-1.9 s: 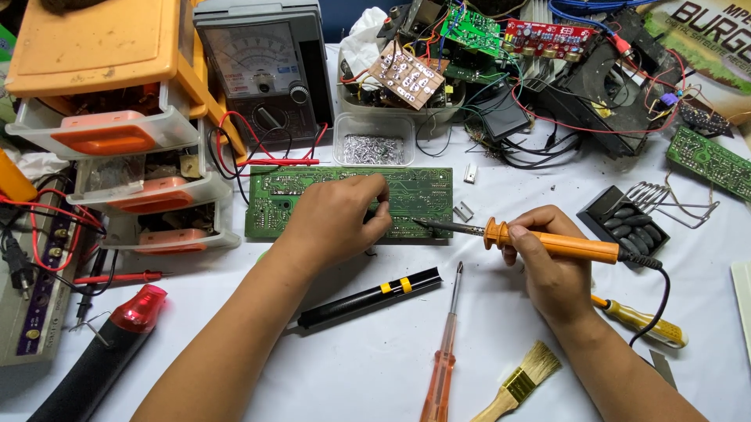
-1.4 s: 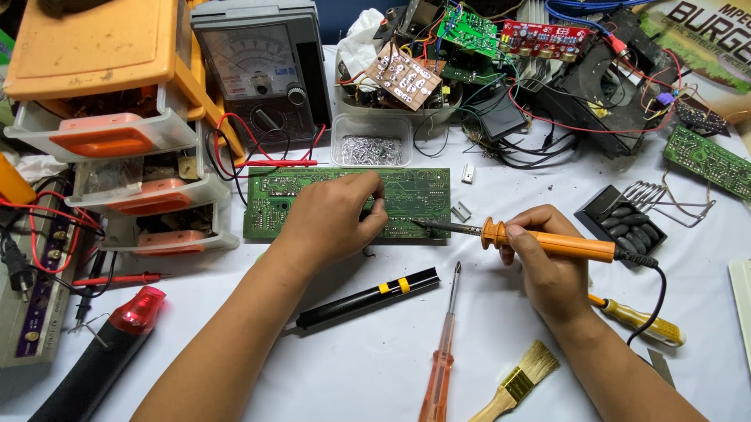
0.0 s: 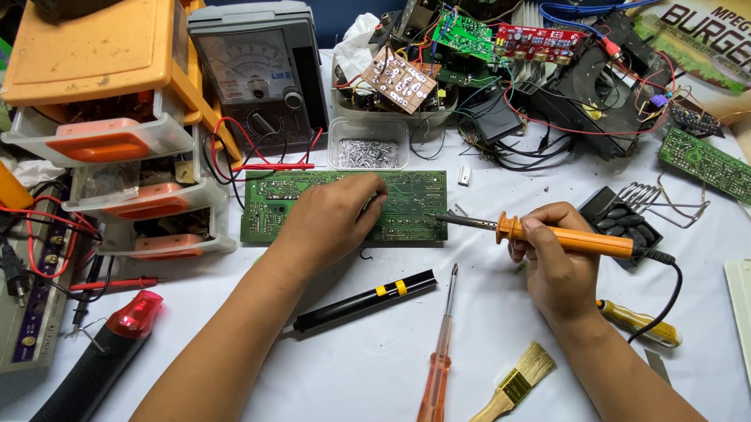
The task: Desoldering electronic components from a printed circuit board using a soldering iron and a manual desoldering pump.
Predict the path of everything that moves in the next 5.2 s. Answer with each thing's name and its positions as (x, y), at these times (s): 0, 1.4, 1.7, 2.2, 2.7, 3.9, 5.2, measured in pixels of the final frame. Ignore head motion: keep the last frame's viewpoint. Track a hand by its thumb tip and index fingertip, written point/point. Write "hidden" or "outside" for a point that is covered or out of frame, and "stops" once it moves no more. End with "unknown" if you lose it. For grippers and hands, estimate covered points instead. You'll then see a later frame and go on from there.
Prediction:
thin solder wire: (386, 199) (394, 218) stops

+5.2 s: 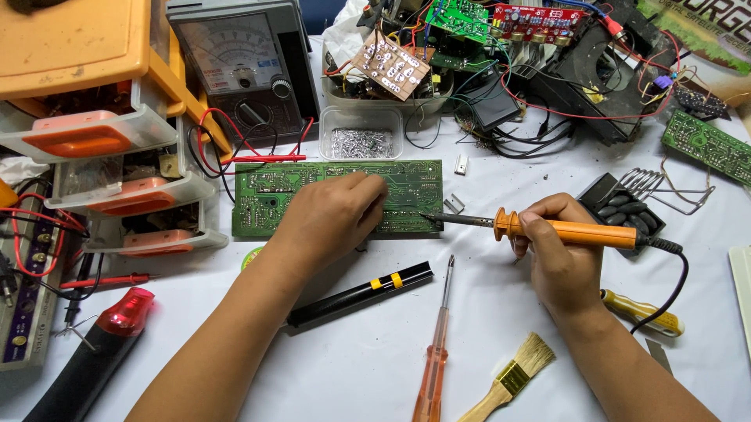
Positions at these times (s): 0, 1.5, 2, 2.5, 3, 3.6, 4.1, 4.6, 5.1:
orange-handled soldering iron: (547, 229) (555, 229) stops
thin solder wire: (388, 207) (385, 204) (385, 205) (396, 208) (399, 210) stops
left hand: (378, 199)/(375, 199) (375, 196)/(372, 194) (376, 200)/(373, 198) (383, 207)/(374, 210) (389, 210)/(379, 214) (388, 212)/(384, 212) (386, 213)/(386, 211) (384, 210)/(382, 212) (374, 216)/(375, 217)
right hand: (529, 214)/(521, 220) (540, 213)/(529, 219) (546, 211)/(538, 218) (546, 215)/(536, 223) (544, 215)/(533, 223) (541, 214)/(533, 222) (541, 214)/(533, 223) (542, 215)/(533, 222) (543, 216)/(542, 224)

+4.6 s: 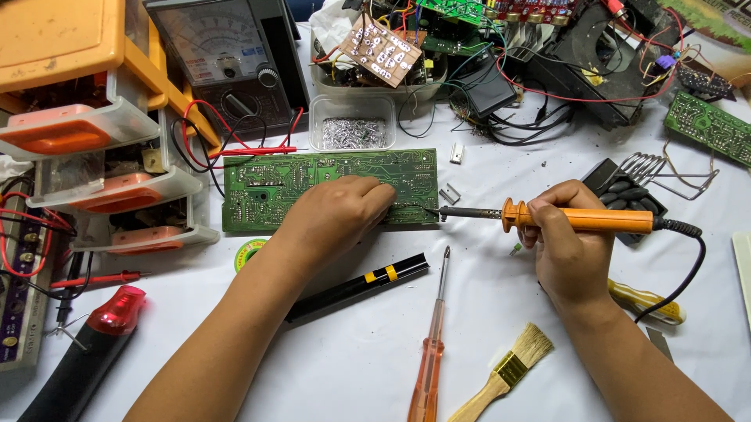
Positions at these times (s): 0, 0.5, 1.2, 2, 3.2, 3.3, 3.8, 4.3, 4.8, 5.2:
orange-handled soldering iron: (557, 217) (558, 217) (558, 217) (558, 219) (554, 219) (553, 219) (554, 219) (554, 219) (561, 220) (542, 227)
thin solder wire: (395, 204) (396, 205) (392, 203) (391, 205) (395, 205) (394, 205) (395, 206) (387, 193) (377, 198) (378, 207)
left hand: (377, 202)/(375, 204) (367, 208)/(368, 209) (381, 193)/(370, 200) (379, 198)/(372, 199) (379, 206)/(371, 206) (378, 205)/(372, 206) (379, 203)/(369, 206) (372, 188)/(376, 187) (367, 188)/(366, 181) (367, 192)/(362, 189)
right hand: (539, 203)/(530, 211) (540, 204)/(540, 213) (541, 206)/(539, 214) (539, 205)/(540, 215) (536, 206)/(534, 217) (536, 206)/(534, 216) (535, 205)/(534, 216) (535, 206)/(534, 217) (544, 205)/(541, 213) (522, 213)/(514, 217)

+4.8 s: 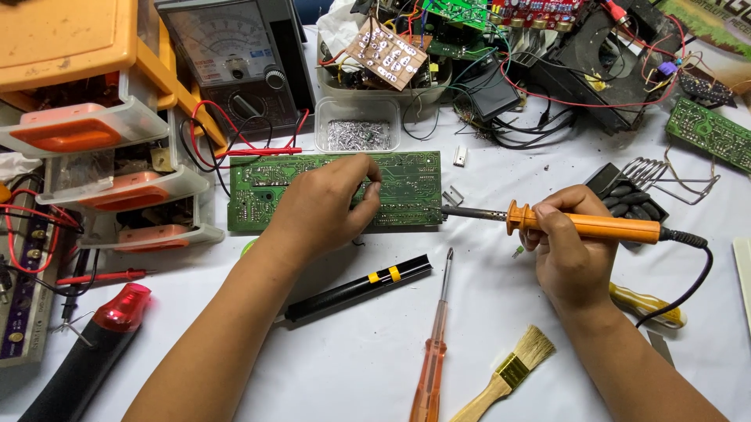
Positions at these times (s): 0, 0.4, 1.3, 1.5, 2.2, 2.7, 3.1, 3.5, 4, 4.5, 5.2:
orange-handled soldering iron: (563, 223) (545, 229) (533, 229) (532, 230) (532, 230) (533, 229) (535, 229) (528, 231) stops
thin solder wire: (381, 199) (382, 208) (385, 218) stops
left hand: (372, 190)/(371, 182) (372, 193)/(367, 190) (378, 204)/(370, 203) (378, 203)/(371, 202) (378, 202)/(372, 201) (372, 196)/(369, 195) (371, 199)/(367, 200) stops
right hand: (547, 208)/(544, 216) (525, 215)/(517, 220) (513, 216)/(509, 221) (514, 216)/(508, 221) (515, 215)/(507, 221) (514, 215)/(508, 220) (517, 216)/(511, 221) (508, 220)/(503, 224) stops

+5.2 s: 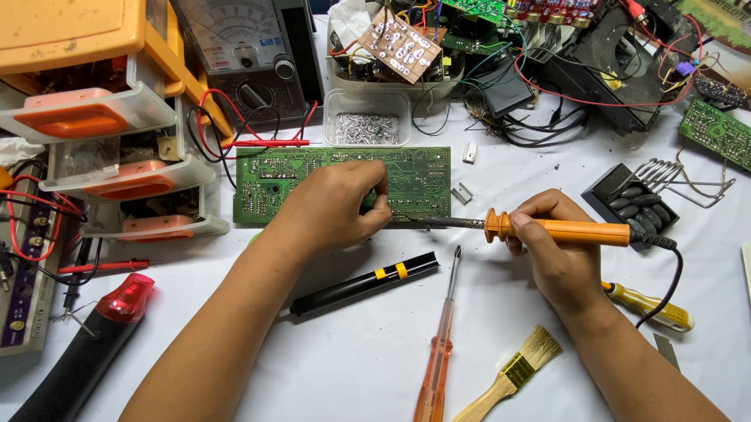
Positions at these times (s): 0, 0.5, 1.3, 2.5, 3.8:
orange-handled soldering iron: (537, 229) (538, 229) (563, 220) (556, 226) (529, 236)
thin solder wire: (392, 212) (380, 182) (366, 163) (367, 188) (378, 211)
left hand: (381, 196)/(378, 198) (374, 182)/(372, 180) (362, 171)/(357, 165) (360, 188)/(360, 186) (368, 193)/(366, 194)
right hand: (520, 213)/(513, 220) (519, 214)/(512, 219) (551, 208)/(546, 214) (540, 206)/(531, 214) (513, 222)/(508, 227)

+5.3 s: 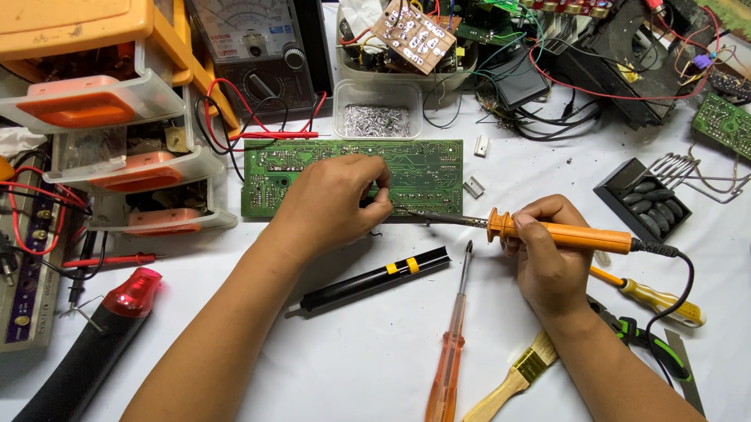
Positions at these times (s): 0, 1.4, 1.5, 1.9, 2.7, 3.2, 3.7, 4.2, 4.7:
thin solder wire: (393, 207) (393, 207) (392, 207) (393, 207) (393, 207) (393, 208) (393, 208) (386, 189) (376, 172)
left hand: (382, 187)/(378, 191) (379, 190)/(378, 189) (380, 189)/(376, 191) (380, 189)/(376, 193) (380, 189)/(376, 192) (380, 188)/(376, 191) (382, 190)/(378, 191) (379, 180)/(375, 179) (368, 168)/(374, 166)
right hand: (522, 218)/(518, 222) (522, 217)/(517, 223) (520, 218)/(515, 223) (521, 218)/(516, 223) (520, 217)/(515, 224) (520, 218)/(515, 223) (521, 218)/(516, 224) (521, 217)/(517, 223) (538, 213)/(530, 216)

